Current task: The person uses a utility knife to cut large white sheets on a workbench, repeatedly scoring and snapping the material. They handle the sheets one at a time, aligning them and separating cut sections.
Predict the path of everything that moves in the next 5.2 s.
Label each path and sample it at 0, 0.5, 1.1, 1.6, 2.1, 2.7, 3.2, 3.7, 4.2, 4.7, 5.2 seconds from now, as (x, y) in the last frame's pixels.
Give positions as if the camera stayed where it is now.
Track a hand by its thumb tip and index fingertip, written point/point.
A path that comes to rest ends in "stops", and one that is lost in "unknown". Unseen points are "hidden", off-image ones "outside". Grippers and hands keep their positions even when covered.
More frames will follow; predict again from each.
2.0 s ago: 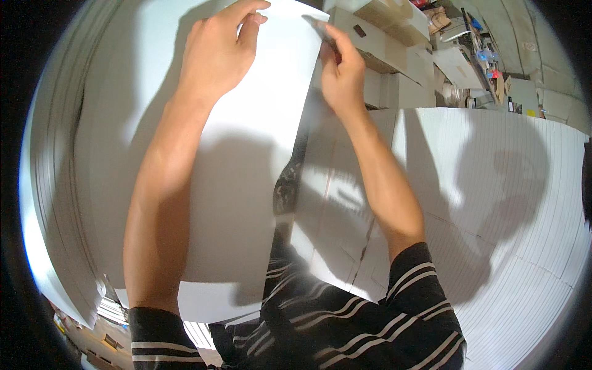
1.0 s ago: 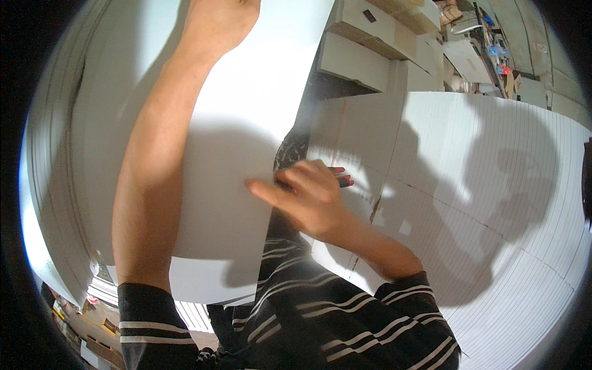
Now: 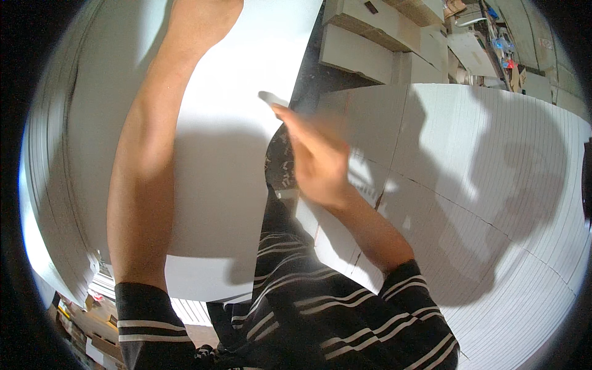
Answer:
red and black utility knife: (294, 120) (297, 134) (304, 199) (300, 208) (282, 290) (283, 187) (272, 296) (273, 264) (306, 225) (223, 219) (198, 213)
white notched panel: (205, 139) (205, 139) (205, 139) (205, 139) (205, 139) (205, 139) (205, 139) (205, 139) (180, 174) (136, 323) (91, 222)
left hand: outside outside outside outside outside (211, 30)/(224, 10) (254, 97)/(268, 63) (223, 299)/(232, 300) (181, 261)/(193, 258) (169, 340)/(161, 338) (121, 287)/(122, 279)
right hand: (288, 134)/(279, 112) (287, 137)/(266, 110) (276, 215)/(254, 214) (271, 214)/(246, 207) (253, 299)/(244, 299) (276, 192)/(261, 175) (260, 290)/(254, 284) (270, 257)/(269, 250) (300, 212)/(298, 207) (206, 213)/(201, 192) (172, 218)/(183, 186)

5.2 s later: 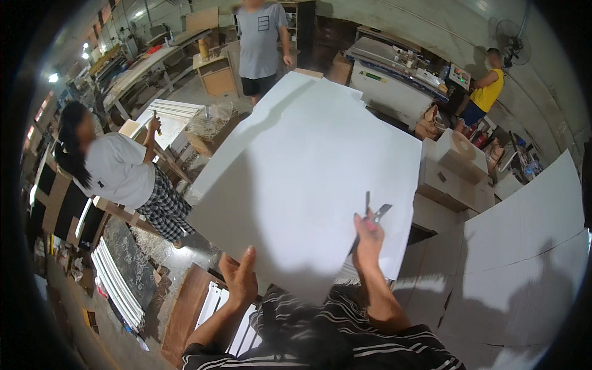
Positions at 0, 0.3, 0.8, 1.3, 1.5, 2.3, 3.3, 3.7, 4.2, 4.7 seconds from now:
red and black utility knife: (372, 224) (387, 189) (384, 183) (431, 198) (451, 210) hidden (371, 202) (350, 222) (451, 337) (431, 296)
white notched panel: (301, 171) (313, 167) (312, 162) (371, 84) stops
white notched panel: hidden (239, 180) (239, 180) (239, 180) (239, 180) (248, 171) (184, 96) (287, 88) (436, 230) (399, 226)
left hand: (248, 248)/(252, 247) (241, 246)/(233, 248) (233, 187)/(231, 177) (224, 214)/(218, 213) (224, 221)/(216, 214) (225, 201)/(220, 211) (142, 135)/(152, 137) (189, 112)/(202, 118) (350, 233)/(345, 248) (335, 247)/(329, 258)
right hand: (356, 216)/(363, 208) (371, 183)/(380, 179) (368, 180)/(376, 175) (419, 202)/(422, 206) (435, 210)/(438, 217) (443, 205)/(442, 222) (361, 186)/(369, 176) (321, 214)/(340, 168) (445, 326)/(455, 314) (422, 289)/(421, 280)

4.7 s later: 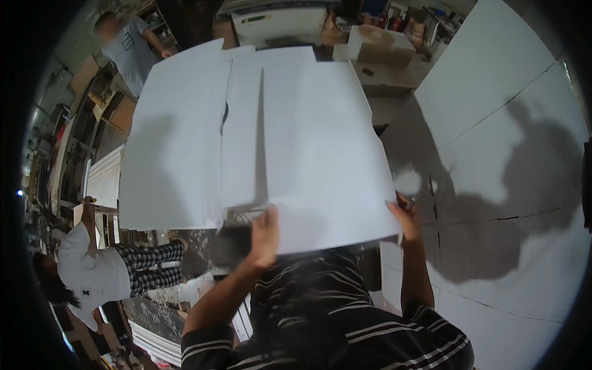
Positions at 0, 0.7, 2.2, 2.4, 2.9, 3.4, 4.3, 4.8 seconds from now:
red and black utility knife: (405, 205) (382, 190) (346, 132) (354, 123) (357, 121) (335, 161) (346, 178) (345, 168)
white notched panel: (324, 153) (306, 62) (316, 83) (316, 83) (316, 83) (316, 83) (286, 79) (290, 82)
left hand: (275, 206)/(279, 216) (354, 133)/(369, 111) (380, 86)/(363, 89) (379, 88)/(362, 90) (379, 90)/(363, 92) (378, 91)/(360, 93) (355, 56)/(357, 50) (312, 33)/(304, 29)
right hand: (390, 204)/(386, 192) (384, 170)/(376, 172) (336, 134)/(356, 128) (344, 126)/(364, 122) (348, 121)/(365, 116) (332, 155)/(341, 153) (340, 188)/(353, 170) (341, 182)/(348, 157)

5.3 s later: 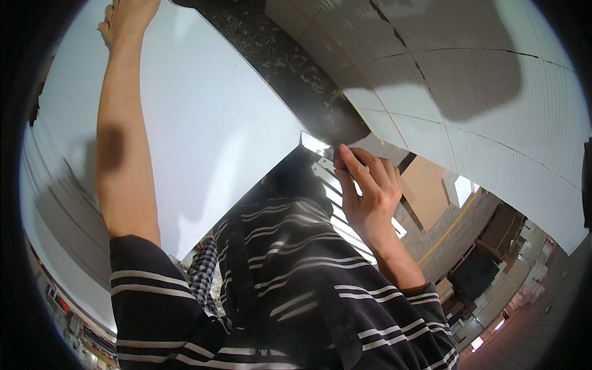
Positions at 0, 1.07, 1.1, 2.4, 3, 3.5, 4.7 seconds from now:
red and black utility knife: (340, 158) (327, 124) (326, 123) (269, 34) (251, 10) (240, 4) outside
right hand: (344, 171)/(343, 148) (335, 136)/(330, 113) (333, 134)/(328, 111) (276, 43)/(267, 25) (254, 15)/(246, 2) (247, 9)/outside outside

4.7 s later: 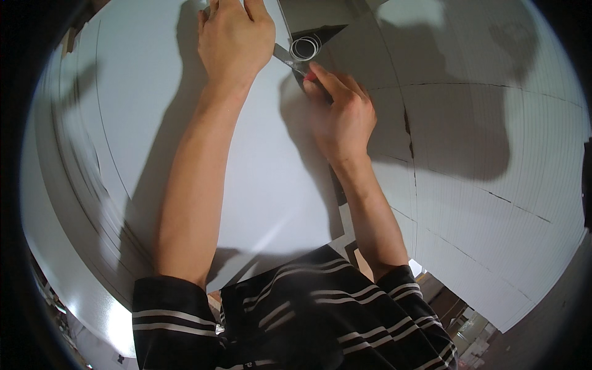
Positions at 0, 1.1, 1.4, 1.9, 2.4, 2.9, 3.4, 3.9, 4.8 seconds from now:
red and black utility knife: (311, 77) (302, 20) outside outside outside outside outside outside outside
white notched panel: (204, 97) (204, 97) (204, 97) (204, 97) (204, 97) (215, 137) (215, 144) stops
left hand: outside (273, 27)/outside (282, 36)/outside (284, 41)/(260, 5) (278, 73)/(269, 23) (224, 7)/outside (221, 19)/(204, 6) (223, 21)/(210, 4) (217, 23)/(205, 5)
right hand: (313, 85)/(315, 68) (305, 25)/(304, 11) outside outside outside (301, 1)/outside outside outside outside

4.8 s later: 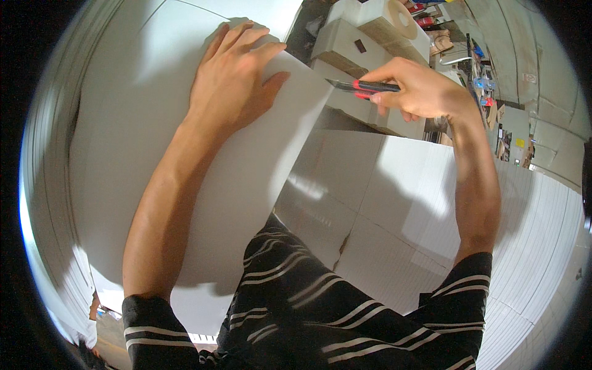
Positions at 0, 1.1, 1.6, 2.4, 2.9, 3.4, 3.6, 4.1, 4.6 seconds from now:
red and black utility knife: (368, 88) (343, 109) (350, 94) (292, 240) (342, 96) (292, 185) (277, 242) (273, 217) (271, 252)
left hand: (273, 72)/(279, 46) (266, 34)/(266, 20) (270, 35)/(272, 26) (272, 34)/(276, 29) (271, 33)/(274, 28) (269, 34)/(275, 29) (272, 33)/(277, 26) (235, 106)/(237, 72) (237, 94)/(241, 60)
right hand: (374, 107)/(364, 98) (336, 95)/(341, 70) (341, 93)/(342, 73) (269, 242)/(254, 234) (335, 91)/(344, 71) (288, 191)/(282, 175) (269, 238)/(258, 229) (270, 221)/(269, 206) (269, 255)/(255, 251)

